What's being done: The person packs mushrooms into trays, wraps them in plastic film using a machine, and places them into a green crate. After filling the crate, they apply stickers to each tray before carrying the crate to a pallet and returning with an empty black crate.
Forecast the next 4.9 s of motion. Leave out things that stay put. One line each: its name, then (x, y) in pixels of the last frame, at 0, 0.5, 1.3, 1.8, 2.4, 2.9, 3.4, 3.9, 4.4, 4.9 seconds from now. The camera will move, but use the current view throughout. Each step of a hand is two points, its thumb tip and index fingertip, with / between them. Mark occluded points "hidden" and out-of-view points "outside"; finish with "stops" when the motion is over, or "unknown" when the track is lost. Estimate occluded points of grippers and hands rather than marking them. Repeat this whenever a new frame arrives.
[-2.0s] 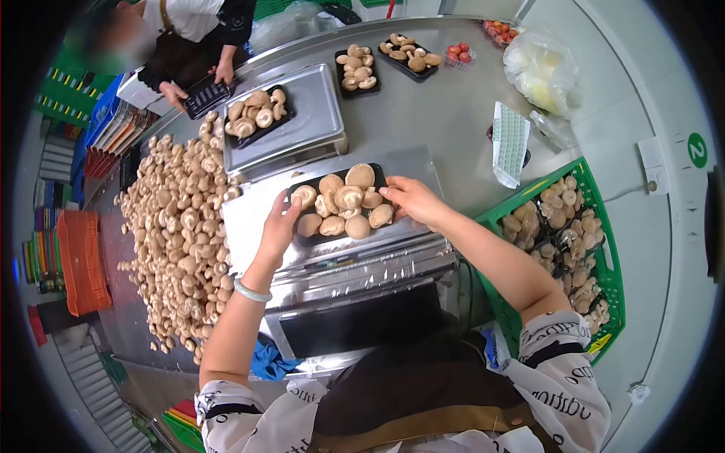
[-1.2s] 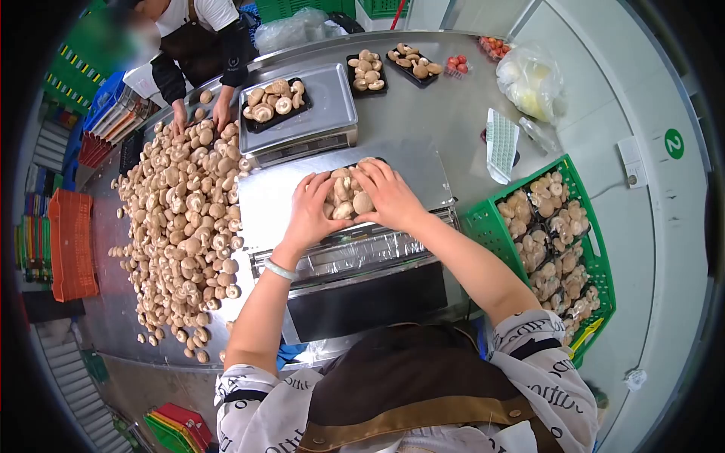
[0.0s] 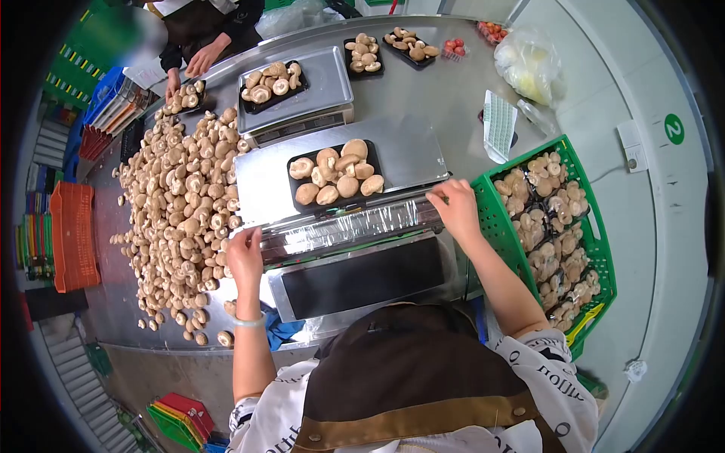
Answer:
black tray of mushrooms: (335, 177) (335, 177) (342, 206) (373, 290) (380, 292) (411, 294) (468, 378) (542, 240) (505, 193) (510, 196)
black tray of mushrooms: (273, 85) (273, 85) (273, 85) (273, 85) (273, 85) (273, 85) (273, 85) (273, 85) (273, 85) (315, 159)
clear plastic wrapping film: (349, 226) (345, 214) (344, 222) (360, 272) (367, 281) (352, 229) stops
left hand: (259, 230)/(255, 232) (229, 205)/(237, 221) (295, 191)/(298, 199) (314, 270)/(318, 278) (313, 287)/(308, 288) (392, 264)/(404, 252) (484, 363)/(485, 355) (474, 279)/(476, 277) (431, 252)/(431, 252) (305, 153)/(292, 141)
right hand: (428, 196)/(435, 195) (443, 174)/(441, 185) (371, 173)/(371, 175) (410, 246)/(411, 252) (437, 271)/(438, 267) (430, 294)/(432, 288) (462, 347)/(457, 329) (565, 242)/(558, 230) (526, 210)/(534, 207) (449, 178)/(465, 149)

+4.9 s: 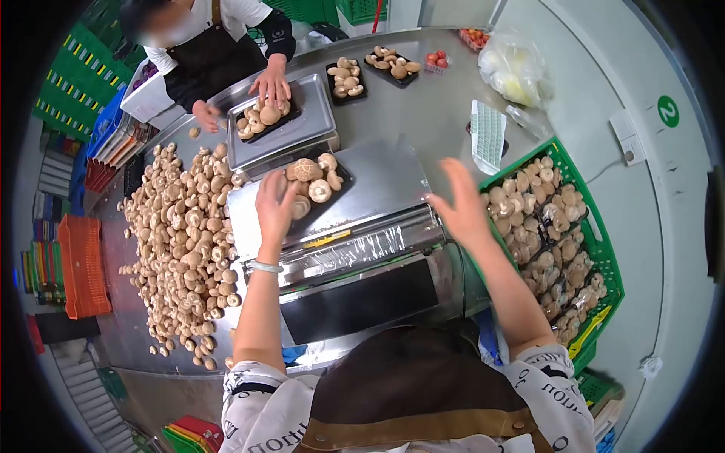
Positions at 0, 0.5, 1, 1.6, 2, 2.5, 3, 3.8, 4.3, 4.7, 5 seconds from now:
black tray of mushrooms: (309, 187) (323, 205) (323, 206) (323, 206) (322, 205) (326, 240) (368, 315) (403, 319) (460, 410) (461, 391) (577, 290)
clear plastic wrapping film: (353, 250) (353, 250) (342, 255) (317, 203) (330, 213) (335, 244) (369, 308) (402, 314) (347, 254) stops
left hand: (293, 185)/(281, 173) (312, 200)/(307, 183) (265, 274)/(257, 279) (195, 208)/(205, 209) (286, 187)/(285, 194) (273, 229)/(282, 236) (328, 298)/(326, 307) (351, 297)/(353, 289) (446, 386)/(449, 365) (456, 396)/(478, 360) (542, 268)/(552, 248)
right hand: (431, 196)/(446, 165) (333, 195)/(344, 170) (413, 229)/(426, 228) (418, 144)/(409, 155) (341, 173)/(351, 172) (362, 203)/(368, 209) (391, 281)/(399, 287) (463, 304)/(468, 304) (430, 398)/(410, 390) (481, 415)/(486, 362) (604, 289)/(596, 280)

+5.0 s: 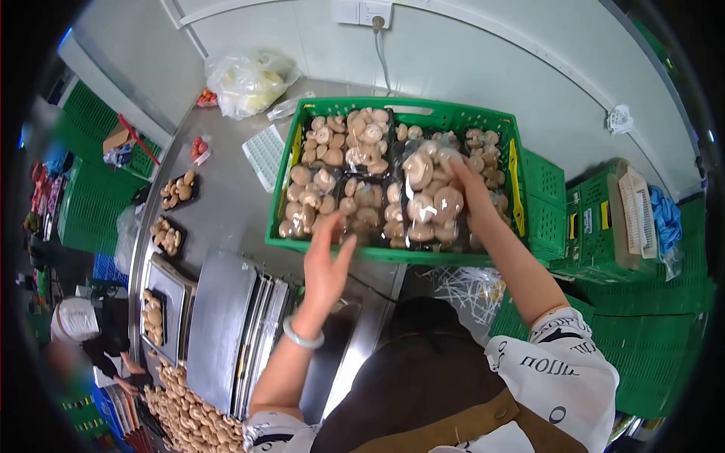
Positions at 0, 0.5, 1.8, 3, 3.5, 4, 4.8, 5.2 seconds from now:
black tray of mushrooms: (433, 193) (409, 143) hidden hidden hidden hidden hidden hidden
black tray of mushrooms: (154, 317) (154, 317) (156, 317) (218, 342) (219, 342) (218, 343) stops
clear plastic wrapping film: (269, 352) (269, 352) (269, 352) (269, 352) (261, 361) (253, 367) (233, 381) (198, 352)
left hand: (351, 240)/(340, 215) (380, 137)/(376, 116) (146, 340)/(155, 337) (213, 368)/(209, 364) (240, 414)/(241, 418) (204, 371)/(201, 366) (221, 417)/(227, 422) (168, 371)/(177, 367)
right hand: (455, 161)/(447, 157) (421, 127)/(438, 119) (157, 296)/(153, 285) (206, 319)/(201, 311) (265, 309)/(273, 297) (219, 328)/(216, 307) (249, 322)/(260, 323) (180, 301)/(185, 300)

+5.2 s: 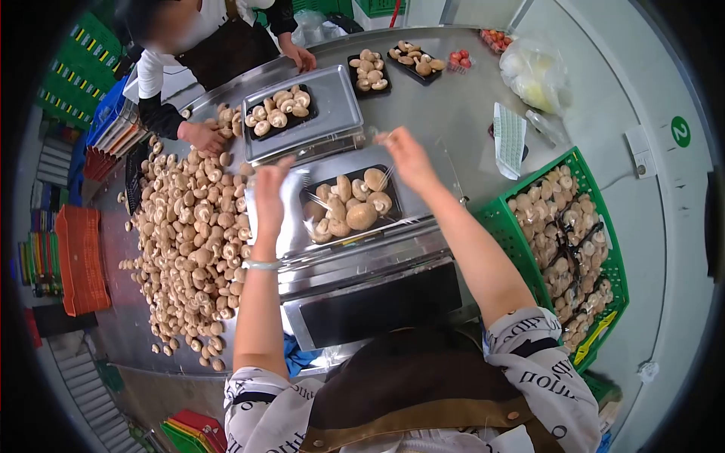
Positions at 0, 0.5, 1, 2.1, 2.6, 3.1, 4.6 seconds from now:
black tray of mushrooms: (350, 205) (359, 236) (385, 320) (419, 313) (477, 413) (542, 333) hidden
clear plastic wrapping film: (342, 193) (359, 239) (382, 306) (418, 310) (371, 256) stops
left hand: (275, 167)/(285, 174) (315, 215)/(316, 226) (326, 309)/(331, 315) (377, 294)/(391, 275) (481, 401)/(501, 369) (523, 336)/(527, 324) (299, 156)/(298, 147)
right hand: (387, 139)/(387, 144) (387, 201)/(388, 196) (431, 278)/(430, 279) (468, 305)/(472, 301) (476, 404)/(470, 393) (566, 335)/(573, 309) (548, 214)/(552, 197)

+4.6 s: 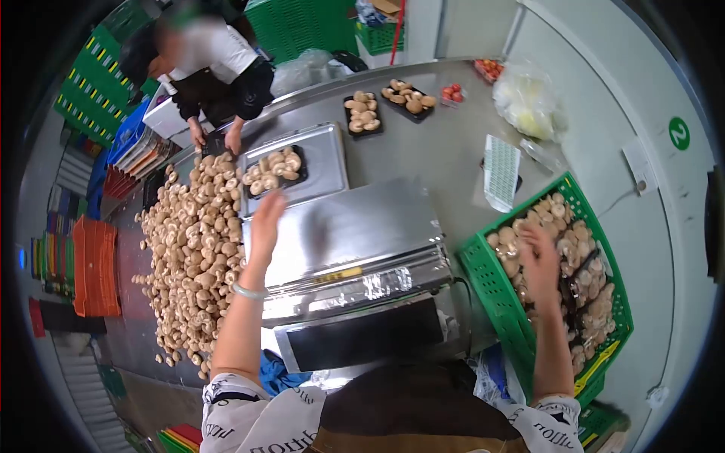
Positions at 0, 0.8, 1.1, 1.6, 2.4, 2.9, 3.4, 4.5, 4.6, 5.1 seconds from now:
black tray of mushrooms: (273, 171) (281, 171) (316, 218) (337, 242) (332, 237) (331, 244) (331, 244) (337, 317) (351, 343) (366, 342)
clear plastic wrapping film: (360, 289) (360, 289) (360, 289) (360, 289) (360, 289) (351, 291) (319, 238) (345, 307) (353, 329) (366, 336)
left hand: (279, 200)/(281, 191) (249, 167)/(251, 171) (277, 212)/(280, 213) (337, 270)/(322, 219) (319, 257)/(292, 222) (294, 301)/(285, 305) (218, 223)/(226, 228) (281, 298)/(291, 307) (296, 320)/(306, 330) (319, 335)/(314, 333)
right hand: (523, 245)/(527, 227) (299, 155)/(312, 145) (344, 202)/(355, 188) (357, 266)/(344, 216) (355, 248)/(365, 209) (403, 276)/(416, 274) (403, 181)/(397, 187) (375, 274)/(381, 281) (386, 296)/(386, 304) (405, 319)/(411, 316)

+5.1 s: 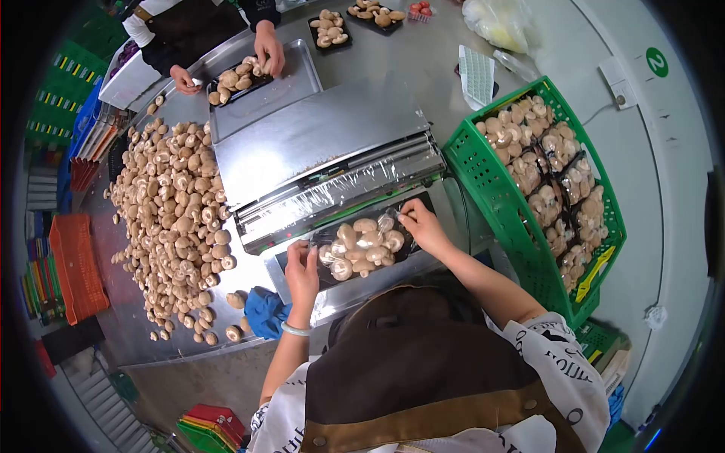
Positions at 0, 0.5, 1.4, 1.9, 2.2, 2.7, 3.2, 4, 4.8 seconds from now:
black tray of mushrooms: (361, 247) (398, 256) (515, 300) (617, 244) (613, 234) (601, 223) hidden hidden hidden
black tray of mushrooms: (239, 80) (239, 80) (239, 80) (239, 80) (239, 80) (239, 80) (239, 80) (251, 76) (311, 138)
clear plastic wrapping film: (359, 243) (398, 253) (341, 190) stops
left hand: (310, 248)/(304, 247) (340, 236)/(340, 229) (500, 304)/(516, 293) (595, 227)/(607, 217) (595, 225)/(606, 216) (594, 207)/(608, 191) (247, 115)/(251, 113) (228, 75)/(229, 87) (278, 146)/(258, 124)
right hand: (400, 215)/(405, 213) (459, 239)/(463, 238) (536, 328)/(548, 278) (624, 241)/(634, 248) (619, 235)/(631, 234) (611, 232)/(619, 228) (491, 192)/(491, 182) (270, 65)/(279, 52) (351, 108)/(354, 84)

